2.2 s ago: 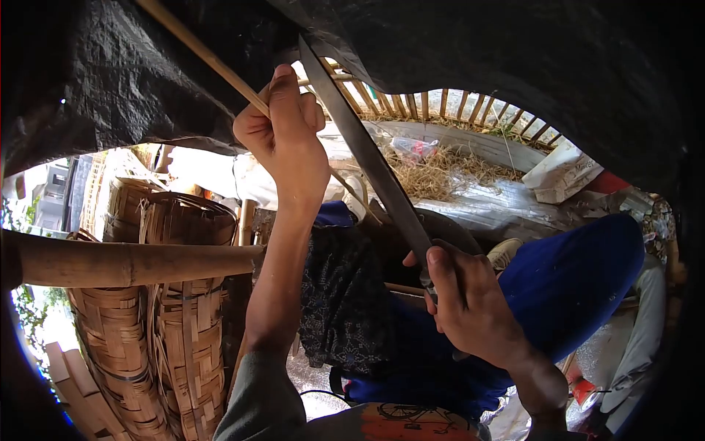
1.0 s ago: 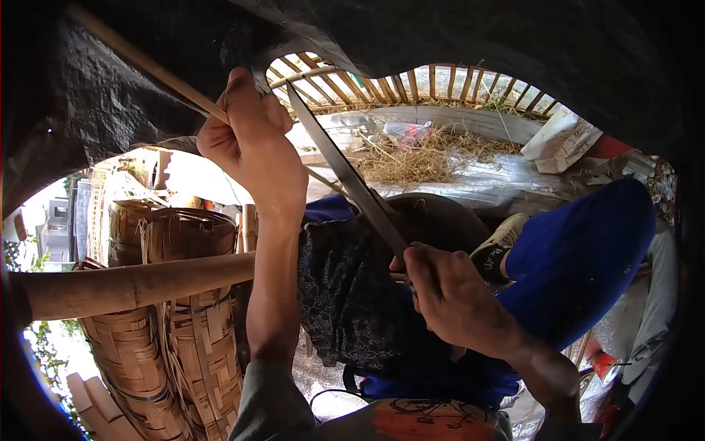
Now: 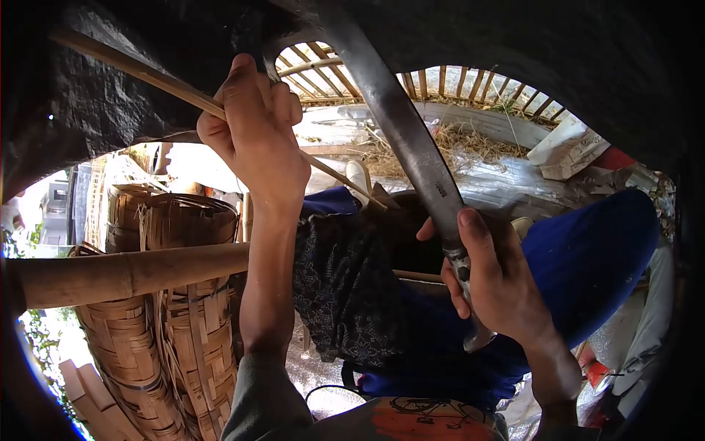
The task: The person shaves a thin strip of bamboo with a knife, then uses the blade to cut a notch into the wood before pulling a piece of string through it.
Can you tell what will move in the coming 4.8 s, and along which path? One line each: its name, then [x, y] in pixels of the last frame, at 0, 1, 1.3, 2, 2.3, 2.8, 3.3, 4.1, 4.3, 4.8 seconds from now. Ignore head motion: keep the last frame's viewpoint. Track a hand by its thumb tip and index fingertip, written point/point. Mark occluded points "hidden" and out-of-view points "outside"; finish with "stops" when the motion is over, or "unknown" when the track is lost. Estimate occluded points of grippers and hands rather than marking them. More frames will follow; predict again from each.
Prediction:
large steel knife: [424, 168] [411, 207] [392, 221] [391, 213] [407, 180] [394, 213] [392, 198] [381, 216] [376, 222] [400, 208]
thin bamboo strip: [218, 110] [238, 99] [276, 83] [246, 129] [256, 129] [264, 120] [277, 113] [239, 118] [192, 118] [245, 100]
left hand: [252, 62]/[254, 126] [286, 52]/[287, 116] [311, 43]/[312, 108] [269, 93]/[285, 146] [277, 95]/[296, 147] [286, 102]/[299, 138] [315, 89]/[318, 138] [267, 87]/[288, 126] [196, 64]/[221, 120] [221, 26]/[251, 87]
right hand: [435, 273]/[434, 224] [445, 243]/[429, 266] [430, 258]/[410, 285] [425, 293]/[421, 277] [428, 282]/[427, 246] [431, 249]/[418, 277] [429, 257]/[418, 274] [412, 264]/[399, 276] [404, 290]/[402, 277] [433, 287]/[435, 251]

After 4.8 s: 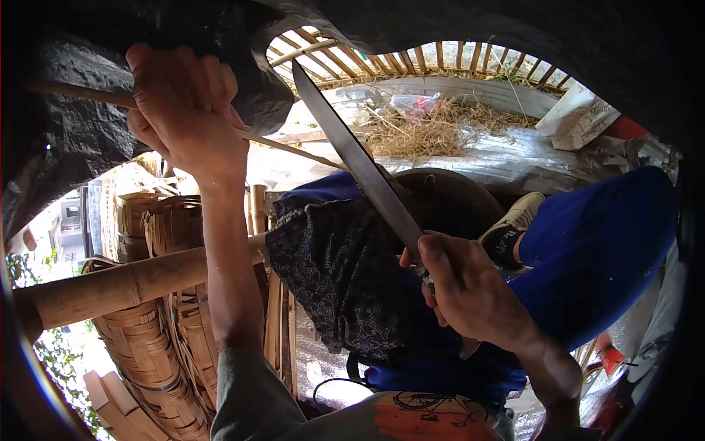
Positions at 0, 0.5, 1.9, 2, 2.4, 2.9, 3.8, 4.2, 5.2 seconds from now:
large steel knife: [382, 196] [358, 178] [376, 146] [364, 179] [370, 188] [370, 176] [396, 144] [376, 171] [379, 156]
thin bamboo strip: [176, 115] [166, 136] [197, 156] [199, 157] [199, 146] [202, 143] [207, 141] [206, 134] [202, 150]
left hand: [136, 52]/[181, 100] [112, 95]/[167, 130] [206, 128]/[246, 151] [221, 128]/[248, 149] [221, 123]/[255, 151] [230, 126]/[251, 126] [241, 99]/[266, 142] [244, 106]/[264, 125] [236, 118]/[257, 133]
right hand: [425, 283]/[424, 243] [408, 268]/[410, 247] [428, 268]/[421, 208] [433, 267]/[423, 205] [424, 254]/[411, 215] [422, 237]/[422, 226] [416, 240]/[411, 245] [414, 257]/[413, 240] [412, 262]/[412, 231]

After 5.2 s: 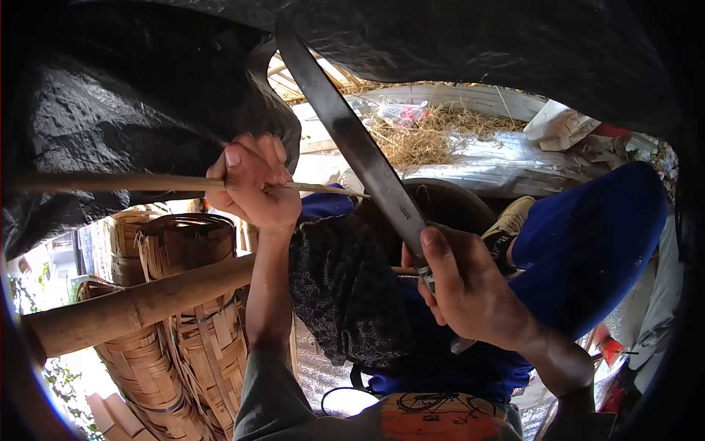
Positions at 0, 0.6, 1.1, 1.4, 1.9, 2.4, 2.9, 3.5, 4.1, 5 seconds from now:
large steel knife: [379, 180] [377, 188] [359, 207] [341, 224] [362, 225] [394, 178] [370, 226] [397, 211] [381, 218] [335, 210]
thin bamboo strip: [204, 184] [215, 174] [214, 193] [197, 224] [179, 182] [192, 167] [183, 169] [181, 179] [196, 210] [199, 222]
left hand: [237, 150]/[259, 164] [252, 138]/[276, 177] [264, 171]/[275, 180] [236, 212]/[256, 202] [176, 140]/[224, 188] [199, 122]/[237, 175] [193, 131]/[233, 176] [186, 160]/[213, 186] [191, 184]/[233, 212] [210, 198]/[242, 228]
right hand: [415, 282]/[413, 251] [422, 270]/[422, 271] [402, 287]/[402, 257] [385, 302]/[379, 274] [403, 306]/[399, 282] [424, 267]/[420, 235] [421, 294]/[415, 262] [442, 295]/[429, 266] [414, 285]/[411, 257] [379, 263]/[386, 251]

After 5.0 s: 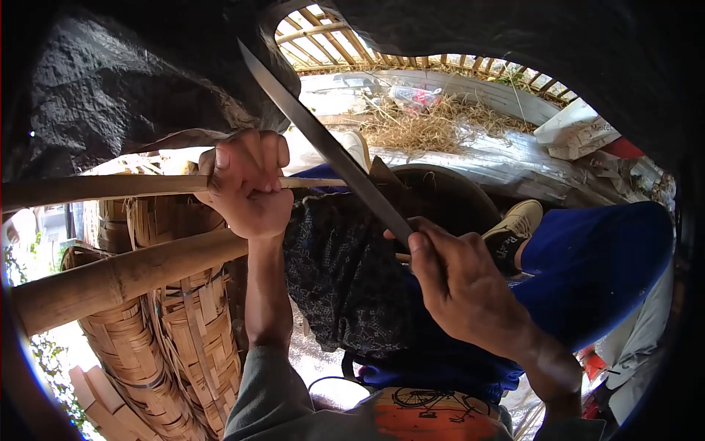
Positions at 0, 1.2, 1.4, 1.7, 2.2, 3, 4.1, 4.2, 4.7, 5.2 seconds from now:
large steel knife: [361, 185] [383, 205] [377, 200] [388, 173] [409, 185] [408, 183] [378, 189] [375, 175] [367, 170] [382, 192]
thin bamboo strip: [198, 184] [194, 148] [195, 145] [189, 151] [199, 162] [241, 134] [252, 145] [245, 138] [234, 146] [223, 143]
left hand: [216, 154]/[249, 196] [219, 123]/[250, 167] [228, 118]/[251, 163] [211, 117]/[239, 156] [212, 134]/[246, 173] [258, 108]/[278, 143] [284, 114]/[295, 151] [267, 112]/[281, 148] [257, 114]/[272, 149] [249, 115]/[265, 146]
right hand: [407, 251]/[414, 238] [414, 241]/[421, 249] [411, 237]/[415, 246] [424, 212]/[426, 228] [430, 208]/[437, 217] [432, 208]/[438, 224] [404, 215]/[409, 225] [404, 207]/[410, 217] [397, 210]/[405, 214] [407, 214]/[415, 207]

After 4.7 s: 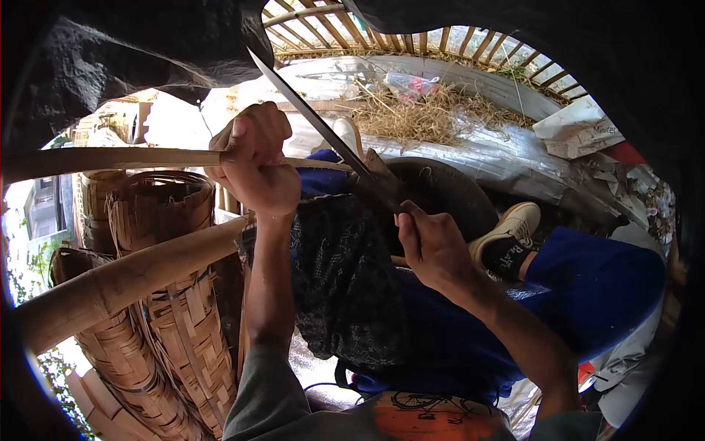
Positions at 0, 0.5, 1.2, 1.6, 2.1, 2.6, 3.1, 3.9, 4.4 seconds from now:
large steel knife: [363, 173] [378, 193] [374, 161] [393, 179] [391, 198] [414, 149] [413, 157] [394, 170] [400, 172]
thin bamboo strip: [204, 159] [192, 155] [204, 159] [227, 156] [258, 164] [248, 151] [211, 132] [209, 128] [216, 139]
left hand: [231, 119]/[252, 159] [221, 119]/[243, 155] [210, 124]/[238, 161] [191, 125]/[233, 151] [275, 131]/[293, 159] [185, 117]/[219, 152] [222, 89]/[248, 135] [212, 95]/[254, 141] [232, 90]/[259, 139]
right hand: [396, 220]/[404, 222] [405, 218]/[413, 210] [402, 189]/[410, 195] [417, 202]/[425, 211] [414, 211]/[421, 220] [431, 169]/[436, 171] [440, 188]/[443, 202] [428, 213]/[431, 228] [433, 205]/[439, 223]

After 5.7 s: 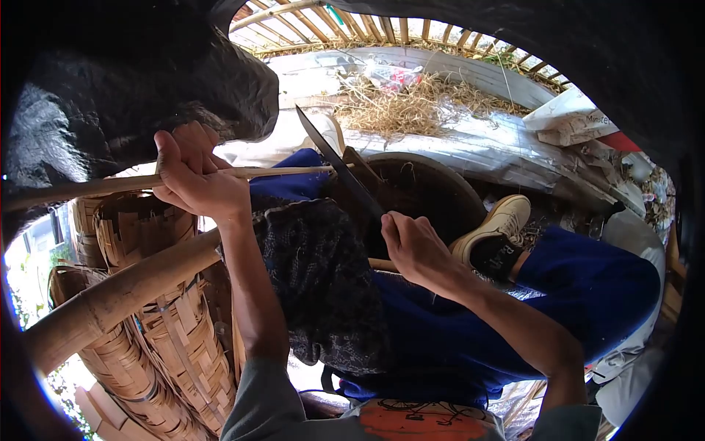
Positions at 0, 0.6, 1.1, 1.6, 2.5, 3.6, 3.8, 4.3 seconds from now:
large steel knife: [363, 196] [360, 194] [374, 187] [356, 219] [375, 193] [342, 166] [346, 164] [332, 179]
thin bamboo strip: [176, 178] [164, 160] [161, 170] [156, 198] [154, 211] [175, 168] [170, 173] [104, 165]
left hand: [157, 139]/[187, 177] [170, 113]/[196, 156] [140, 139]/[188, 177] [139, 165]/[181, 192] [139, 185]/[188, 206] [201, 130]/[216, 176] [193, 139]/[216, 178] [96, 116]/[134, 178]
right hand: [385, 219]/[397, 238] [383, 225]/[390, 242] [397, 198]/[392, 232] [382, 227]/[376, 259] [397, 203]/[395, 236] [375, 213]/[388, 224] [380, 211]/[390, 223] [374, 225]/[387, 241]

